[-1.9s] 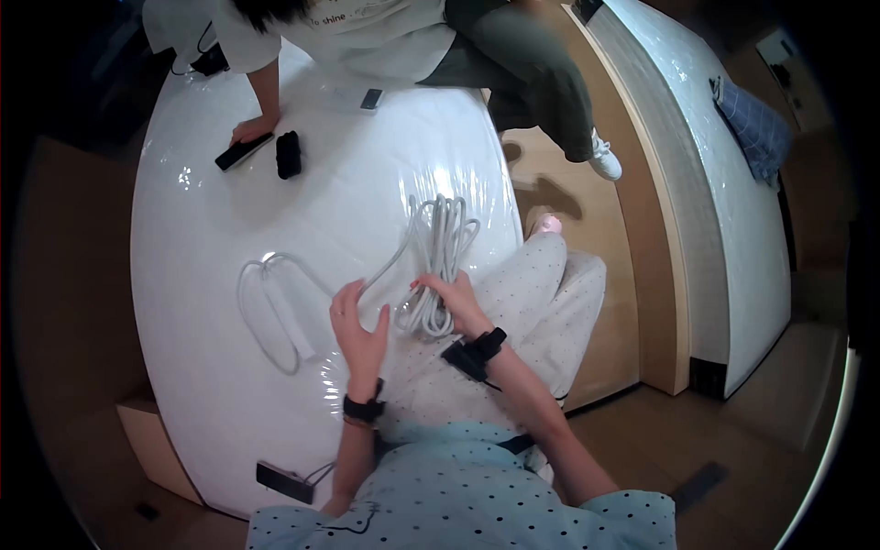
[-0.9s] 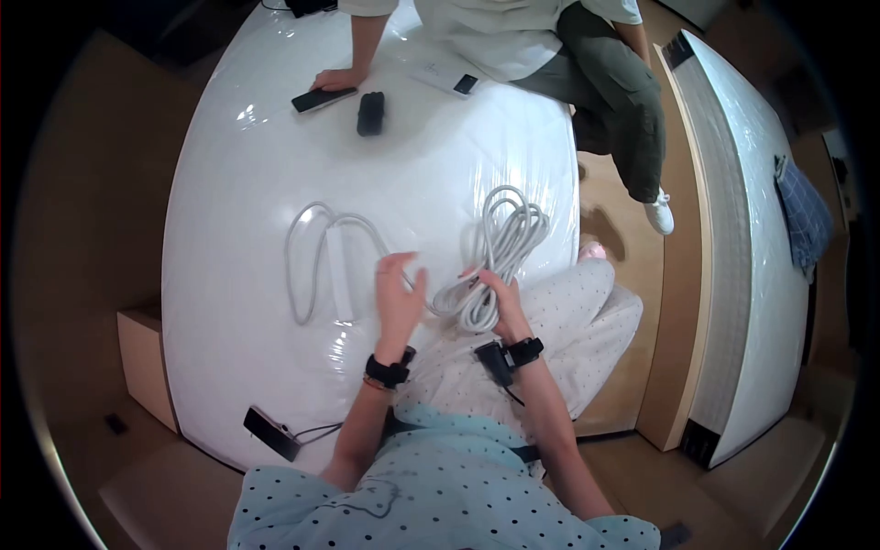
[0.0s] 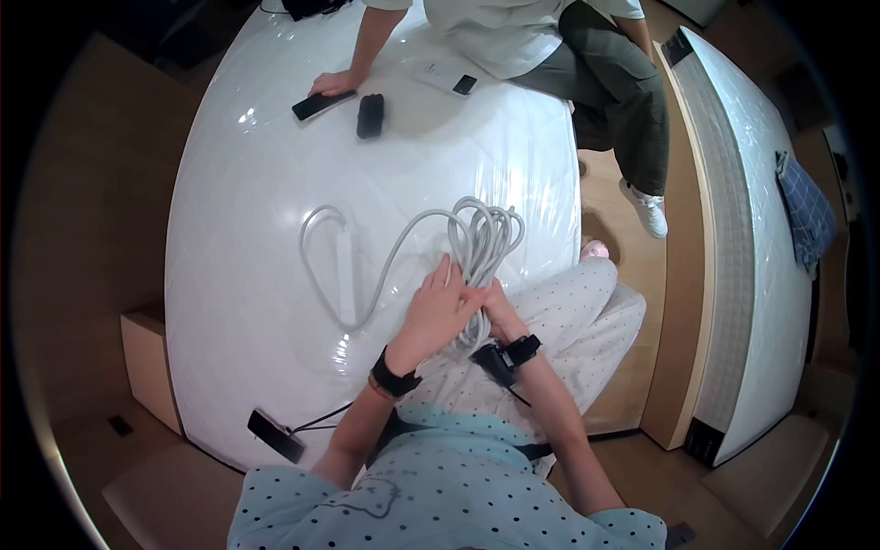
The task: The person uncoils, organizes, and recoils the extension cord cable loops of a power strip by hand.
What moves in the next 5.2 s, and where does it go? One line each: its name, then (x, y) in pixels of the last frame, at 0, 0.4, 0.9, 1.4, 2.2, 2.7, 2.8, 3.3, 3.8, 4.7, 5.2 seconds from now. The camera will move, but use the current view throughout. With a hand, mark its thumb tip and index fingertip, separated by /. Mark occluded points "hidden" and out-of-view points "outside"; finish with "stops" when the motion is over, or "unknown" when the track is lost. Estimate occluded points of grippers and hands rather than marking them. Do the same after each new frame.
white power strip with long grey cord: (476, 261) (491, 267) (485, 264) (487, 266) (482, 266) (395, 251) (401, 252) (417, 249) (428, 251) (451, 252) (456, 251)
left hand: (477, 294)/(459, 274) (390, 288)/(391, 279) (458, 297)/(460, 285) (423, 281)/(409, 262) (411, 294)/(382, 265) (362, 262)/(358, 260) (357, 263)/(345, 255) (419, 285)/(412, 268) (476, 297)/(477, 280) (444, 281)/(440, 269) (457, 298)/(456, 286)
right hand: (461, 288)/(457, 273) (477, 279)/(472, 278) (473, 277)/(470, 273) (477, 276)/(475, 270) (474, 283)/(470, 272) (389, 281)/(418, 256) (398, 279)/(422, 261) (440, 265)/(454, 259) (489, 262)/(480, 265) (530, 270)/(542, 246) (490, 275)/(491, 252)

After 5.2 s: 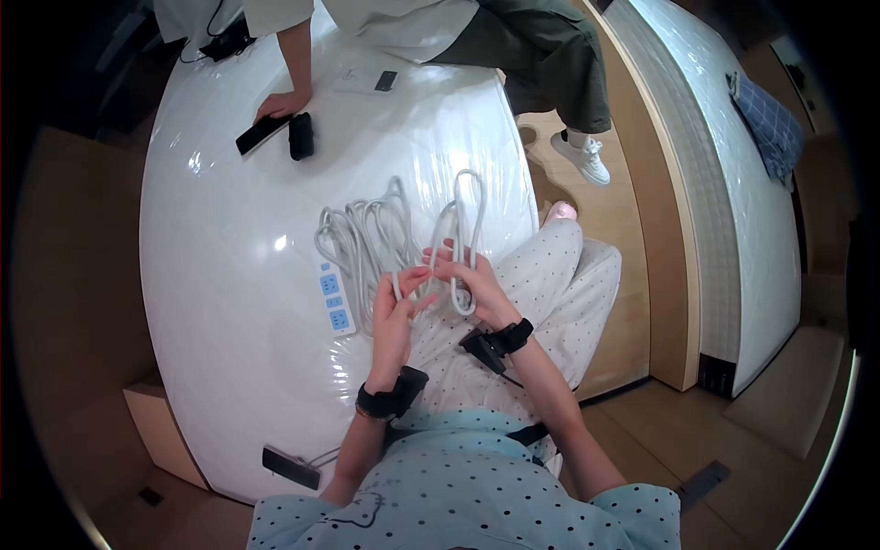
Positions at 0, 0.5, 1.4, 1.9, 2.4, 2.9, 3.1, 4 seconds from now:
white power strip with long grey cord: (401, 252) (410, 251) (410, 251) (409, 249) (427, 254) (440, 255) (443, 251) (448, 246)
left hand: (412, 298)/(408, 287) (459, 316)/(452, 264) (415, 283)/(407, 259) (426, 286)/(430, 261) (391, 292)/(391, 274) (420, 282)/(419, 266) (430, 281)/(433, 269) (411, 279)/(415, 262)
right hand: (443, 266)/(440, 242) (442, 271)/(439, 243) (450, 260)/(456, 236) (439, 277)/(446, 248) (464, 266)/(461, 249) (457, 269)/(451, 250) (465, 276)/(452, 247) (459, 266)/(469, 230)

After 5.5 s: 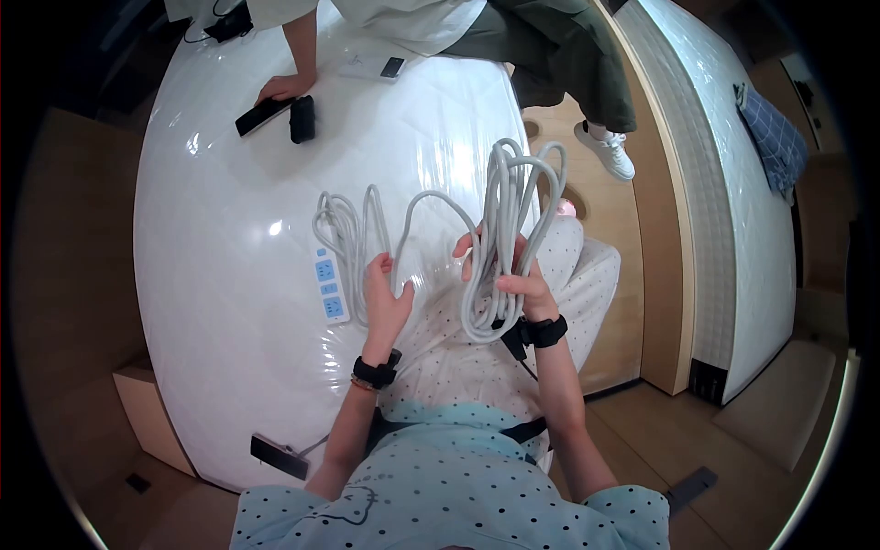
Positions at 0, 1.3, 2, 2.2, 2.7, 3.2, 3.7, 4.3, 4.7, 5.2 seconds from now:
white power strip with long grey cord: (488, 245) (460, 248) (489, 242) (508, 236) (514, 240) (495, 229) (461, 250) (459, 258) (451, 256) (450, 265)
left hand: (411, 282)/(389, 255) (339, 283)/(341, 276) (361, 281)/(366, 280) (304, 293)/(289, 282) (459, 281)/(451, 278) (320, 306)/(325, 320) (400, 295)/(397, 290) (402, 297)/(402, 284) (423, 304)/(429, 284) (382, 278)/(394, 283)
right hand: (502, 288)/(477, 231) (454, 255)/(451, 240) (471, 256)/(481, 227) (493, 244)/(504, 218) (497, 264)/(507, 224) (479, 244)/(491, 221) (449, 273)/(452, 246) (461, 268)/(449, 246) (444, 270)/(443, 237) (437, 279)/(432, 257)

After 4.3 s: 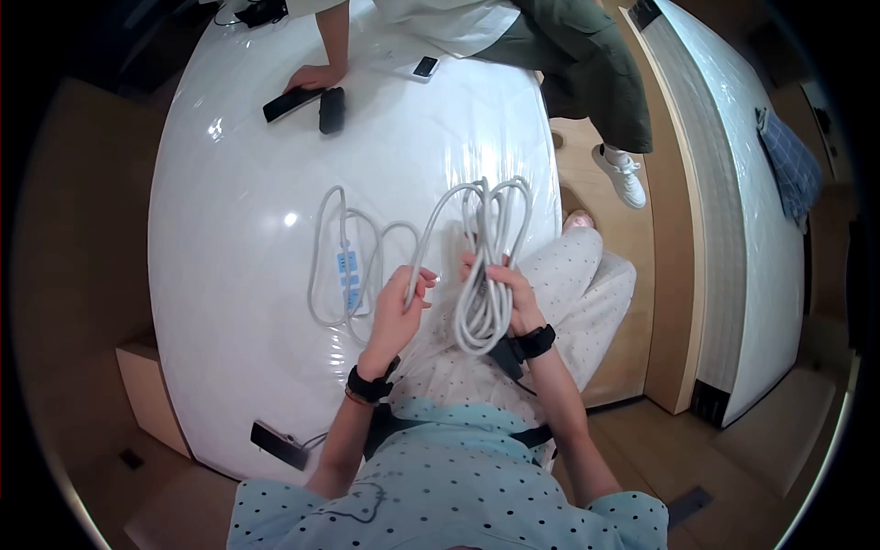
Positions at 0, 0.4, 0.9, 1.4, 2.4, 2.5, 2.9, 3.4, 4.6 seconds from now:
white power strip with long grey cord: (484, 261) (477, 259) (474, 267) (486, 268) (484, 258) (486, 259) (469, 265) (475, 262) (455, 265)
left hand: (424, 296)/(425, 282) (446, 304)/(454, 284) (405, 275)/(415, 281) (393, 287)/(384, 277) (425, 271)/(423, 264) (415, 272)/(419, 263) (439, 285)/(444, 272) (392, 290)/(394, 288) (442, 282)/(450, 255)
right hand: (485, 271)/(474, 249) (471, 271)/(471, 239) (461, 280)/(457, 258) (475, 277)/(474, 250) (478, 262)/(481, 250) (481, 262)/(477, 250) (469, 269)/(458, 258) (471, 276)/(463, 251) (461, 257)/(452, 253)

